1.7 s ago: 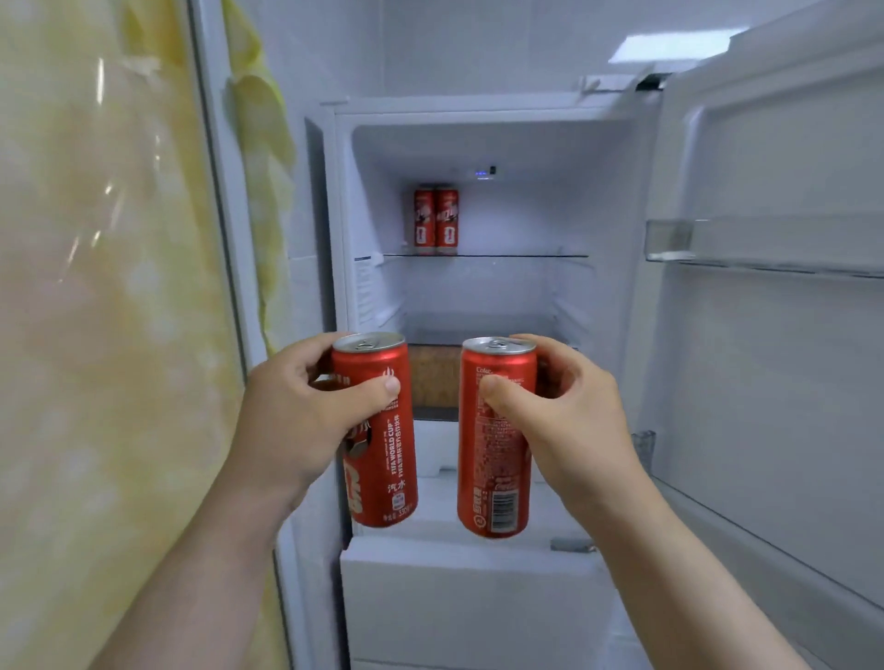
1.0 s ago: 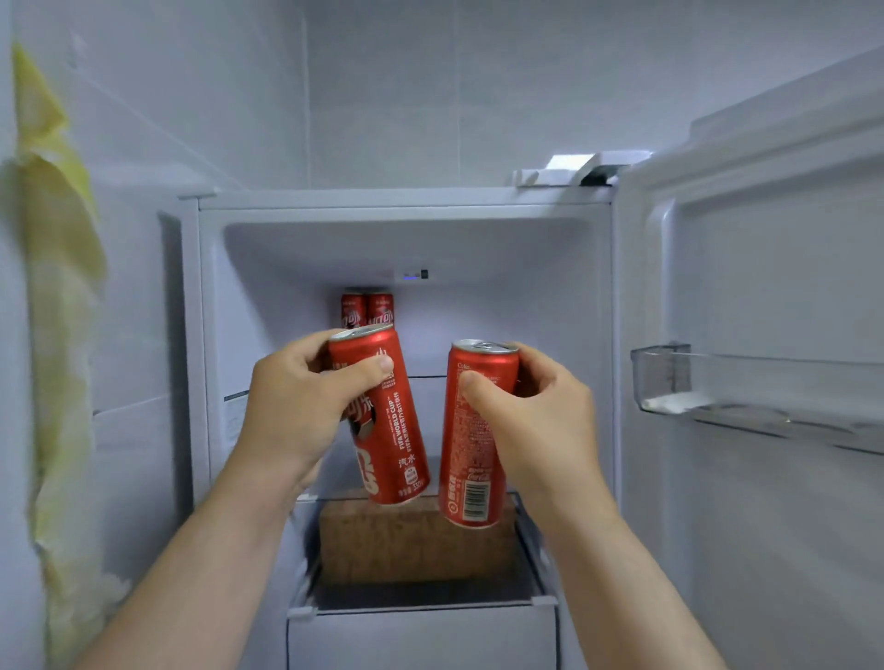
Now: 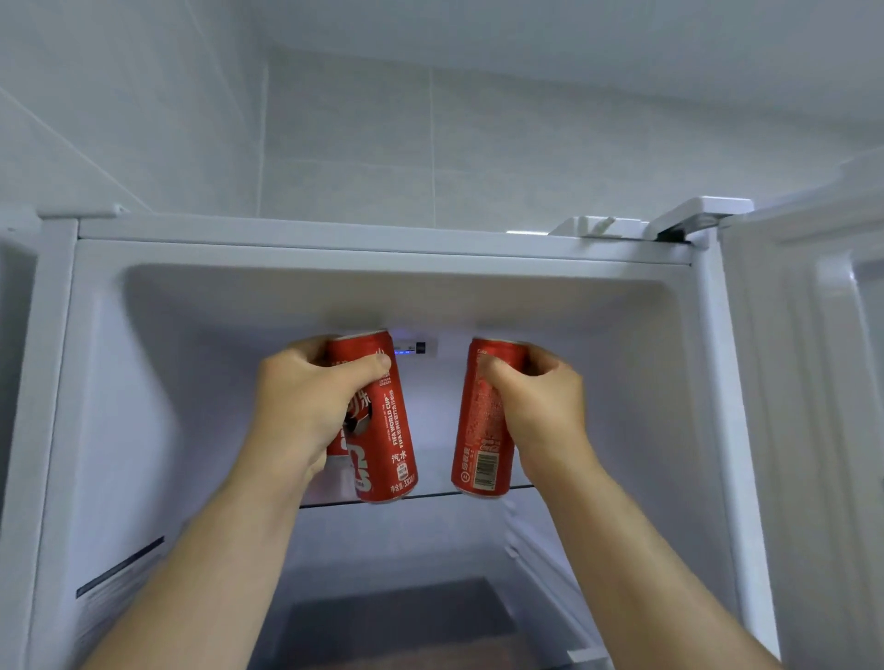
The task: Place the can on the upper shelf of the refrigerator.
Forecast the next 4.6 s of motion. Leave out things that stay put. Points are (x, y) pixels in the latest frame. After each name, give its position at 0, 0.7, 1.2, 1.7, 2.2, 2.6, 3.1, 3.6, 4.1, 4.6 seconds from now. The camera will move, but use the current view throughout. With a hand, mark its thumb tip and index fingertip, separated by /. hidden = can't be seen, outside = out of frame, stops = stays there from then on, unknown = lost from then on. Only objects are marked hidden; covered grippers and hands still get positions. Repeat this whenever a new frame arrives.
red cola can: (374, 416) (366, 423) (362, 418) (366, 418) (382, 421) (385, 410) (390, 410) (390, 410) (392, 408) (382, 409)
red cola can: (489, 417) (477, 414) (467, 413) (462, 414) (450, 416) (434, 408) (435, 408) (428, 409) (423, 407) (415, 408)
left hand: (390, 361)/(374, 352) (385, 373)/(371, 370) (376, 380)/(370, 376) (381, 406)/(369, 395) (395, 417)/(377, 401) (394, 417)/(376, 405) (387, 418)/(372, 412) (399, 418)/(381, 405) (399, 408)/(389, 360) (394, 405)/(379, 366)
right hand: (486, 363)/(488, 361) (459, 365)/(465, 362) (450, 374)/(453, 368) (447, 409)/(455, 391) (435, 422)/(445, 409) (426, 419)/(433, 406) (430, 421)/(433, 409) (426, 422)/(429, 409) (423, 421)/(425, 409) (414, 421)/(415, 410)

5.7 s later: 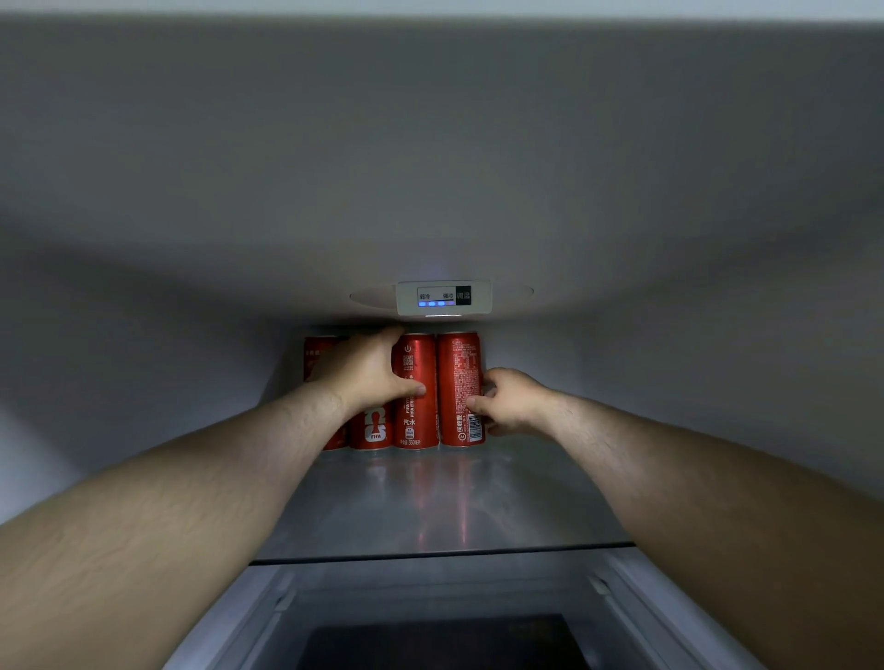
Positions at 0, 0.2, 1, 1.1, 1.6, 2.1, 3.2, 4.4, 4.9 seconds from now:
left hand: (430, 390)/(415, 328) (432, 394)/(417, 314) (383, 447)/(318, 397) (363, 473)/(295, 423) outside/(360, 563) unknown
right hand: (464, 400)/(468, 388) (467, 389)/(488, 381) (461, 414)/(512, 368) (465, 451)/(522, 394) outside/(754, 616) unknown

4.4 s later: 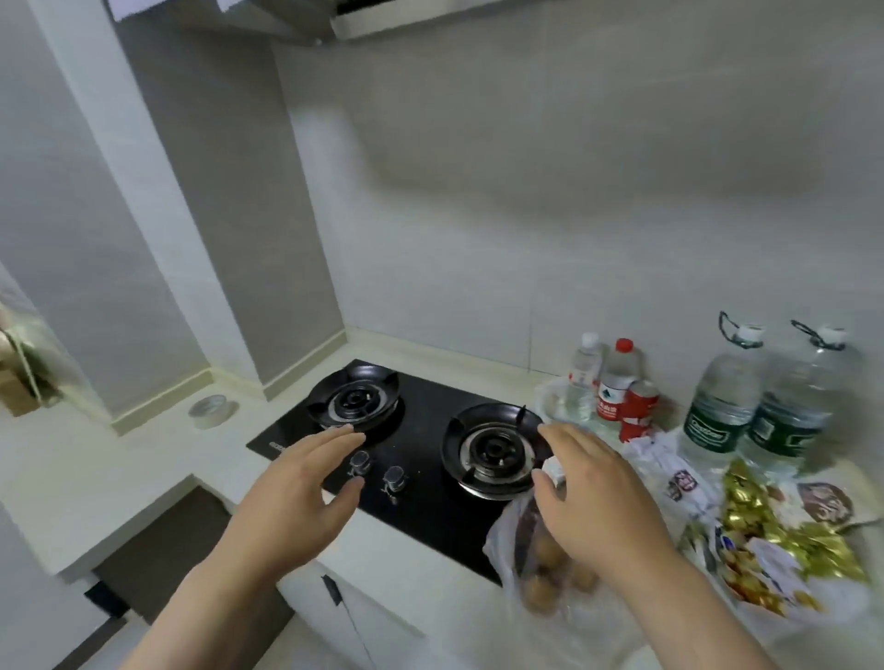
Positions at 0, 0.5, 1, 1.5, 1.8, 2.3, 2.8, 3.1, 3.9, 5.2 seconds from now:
red cola can: (637, 412) (637, 412) (637, 412) (637, 412) (639, 407) (636, 388) (639, 397) (713, 439) hidden hidden
left hand: (360, 478)/(366, 428) (510, 419)/(520, 389) (540, 423)/(551, 403) (569, 453)/(557, 413) (571, 459)/(558, 419) (571, 428)/(565, 397) (606, 393)/(611, 392) (666, 425)/(679, 427) unknown
right hand: (535, 462)/(537, 411) (663, 458)/(671, 425) (637, 441)/(658, 415) (635, 412)/(645, 389) (630, 406)/(649, 391) (626, 389)/(647, 375) (661, 399)/(682, 384) (742, 435)/(792, 443) unknown

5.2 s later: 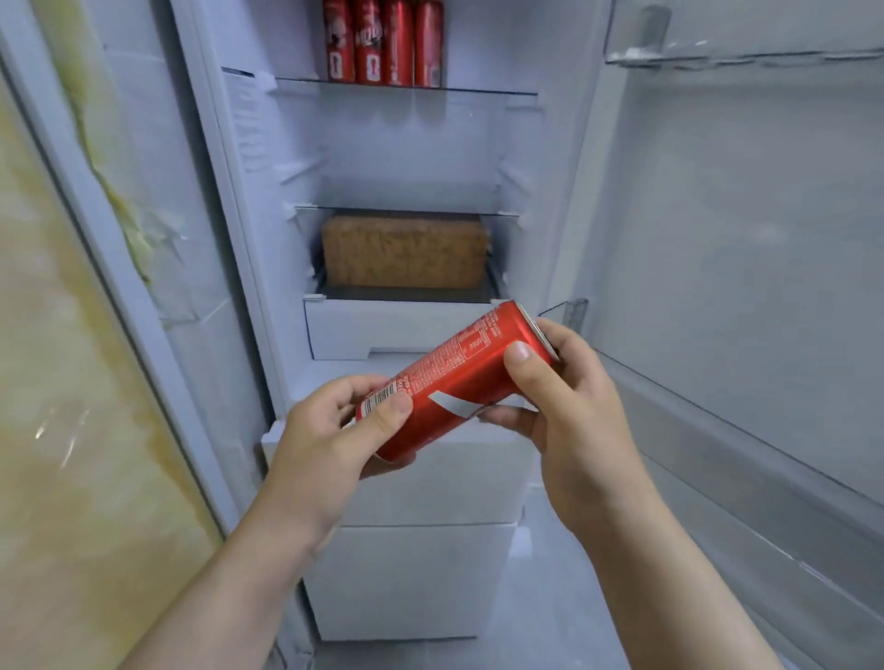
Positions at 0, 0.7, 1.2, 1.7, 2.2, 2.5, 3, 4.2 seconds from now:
red cola can: (456, 378) (465, 149) (480, 54) (486, 24) (473, 29) (469, 37) (467, 44) (458, 47)
left hand: (410, 400)/(403, 389) (433, 165)/(426, 181) (405, 90)/(406, 90) (423, 67)/(405, 98) (437, 83)/(413, 87) stops
right hand: (495, 350)/(506, 324) (478, 124)/(474, 122) (470, 46)/(497, 30) (481, 9)/(497, 3) (461, 15)/(473, 9) (456, 27)/(468, 21) (458, 40)/(468, 34) (451, 58)/(457, 46)

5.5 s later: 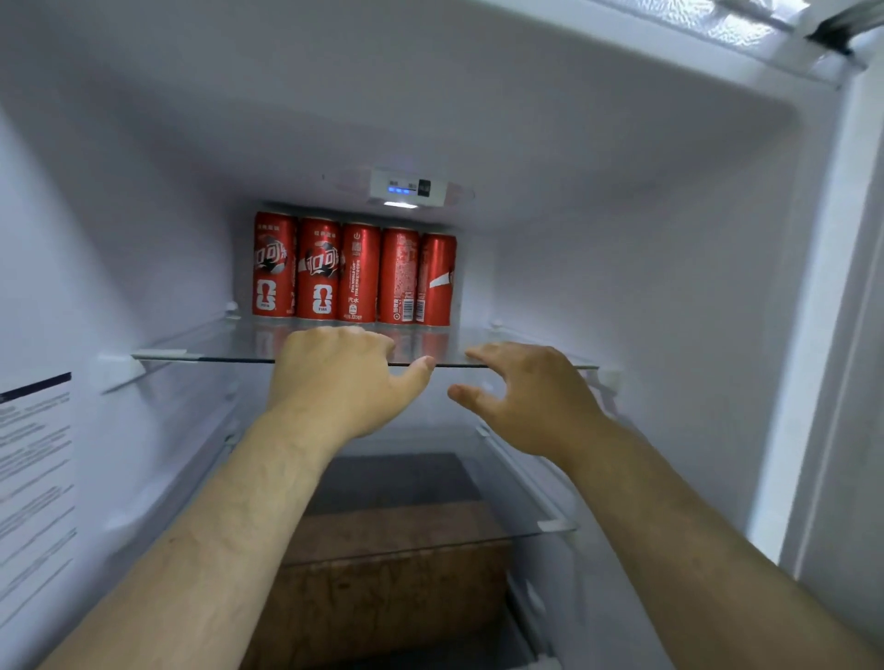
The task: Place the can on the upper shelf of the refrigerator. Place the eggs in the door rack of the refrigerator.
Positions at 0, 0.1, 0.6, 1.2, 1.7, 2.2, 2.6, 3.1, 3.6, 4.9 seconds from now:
left hand: (431, 355)/(389, 354) (431, 356)/(386, 356) (418, 408)/(391, 373) outside unknown
right hand: (446, 387)/(464, 344) (449, 392)/(465, 346) (509, 420)/(507, 357) outside unknown

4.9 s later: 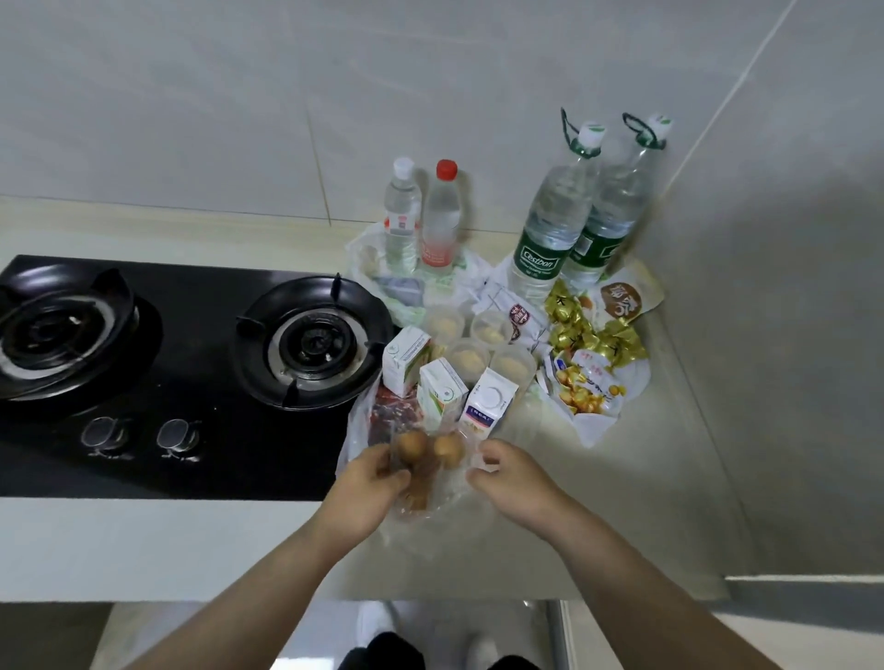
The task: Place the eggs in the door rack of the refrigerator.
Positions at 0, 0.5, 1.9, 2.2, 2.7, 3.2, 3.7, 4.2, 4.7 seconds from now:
clear plastic egg box with three eggs: (427, 467) (431, 465) (403, 338) (393, 354) (440, 350) (426, 352) (412, 355) (434, 337) (427, 345)
left hand: (406, 478)/(412, 470) (410, 474)/(413, 478) (308, 384)/(356, 346) (371, 372)/(359, 328) (408, 347)/(407, 315) (447, 392)/(426, 314) (440, 387)/(431, 307) (422, 398)/(405, 290) (432, 450)/(376, 325)
right hand: (466, 472)/(470, 449) (450, 466)/(460, 466) (482, 325)/(467, 303) (470, 355)/(463, 327) (472, 418)/(383, 246) (457, 378)/(382, 284) (466, 369)/(370, 293) (476, 362)/(382, 253) (499, 121)/(454, 95)

